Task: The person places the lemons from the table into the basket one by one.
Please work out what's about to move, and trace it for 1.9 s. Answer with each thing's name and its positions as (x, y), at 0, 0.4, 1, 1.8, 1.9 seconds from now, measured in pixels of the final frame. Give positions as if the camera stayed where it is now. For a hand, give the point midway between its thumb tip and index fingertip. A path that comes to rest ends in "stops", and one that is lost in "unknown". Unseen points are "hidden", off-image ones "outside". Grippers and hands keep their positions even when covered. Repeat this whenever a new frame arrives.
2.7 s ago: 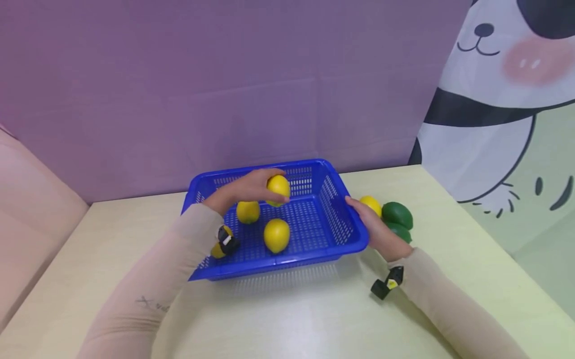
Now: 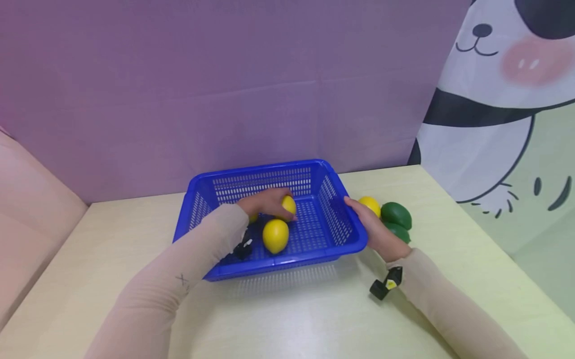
left hand: (297, 208) (296, 207) (291, 205) (282, 185) unknown

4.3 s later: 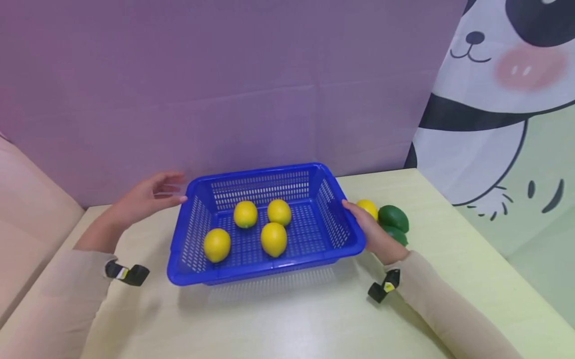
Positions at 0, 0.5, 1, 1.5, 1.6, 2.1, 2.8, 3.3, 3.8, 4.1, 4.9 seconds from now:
left hand: (187, 186) (183, 196) (187, 203) (191, 212) stops
right hand: (337, 201) (337, 201) (337, 201) (338, 200) (337, 201) (337, 201) (340, 198) (363, 180) (378, 176) (385, 179) (397, 197)

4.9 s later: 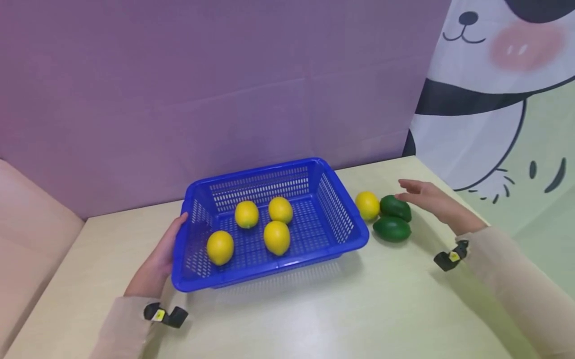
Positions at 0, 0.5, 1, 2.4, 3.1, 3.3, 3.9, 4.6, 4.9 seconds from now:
dark green lemon: (395, 208) (394, 208) (394, 206) (393, 206) (396, 202) (396, 200) (399, 192) (389, 184) (384, 180)
right hand: (398, 187) (392, 198) (391, 201) (389, 200) (392, 196) (392, 194) (395, 186) (385, 177) (379, 173)

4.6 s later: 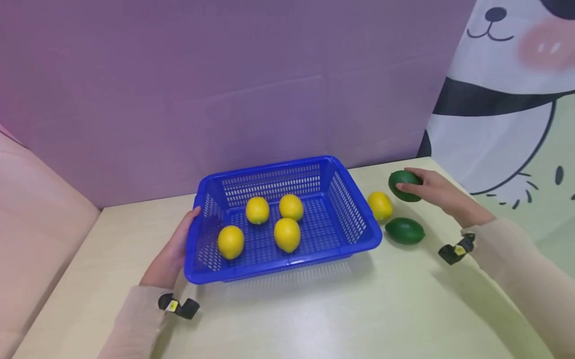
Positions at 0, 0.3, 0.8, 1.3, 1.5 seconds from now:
dark green lemon: (405, 185) (400, 181) (388, 169) (373, 161) hidden
right hand: (400, 178) (393, 174) (381, 165) (366, 155) unknown

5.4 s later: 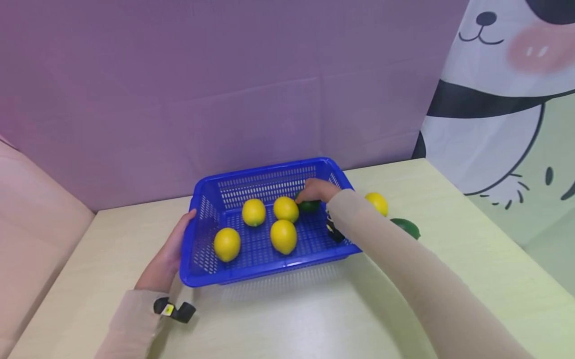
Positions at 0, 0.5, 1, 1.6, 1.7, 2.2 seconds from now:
right hand: (303, 195) (302, 192) (302, 193) (301, 181) (301, 179) unknown

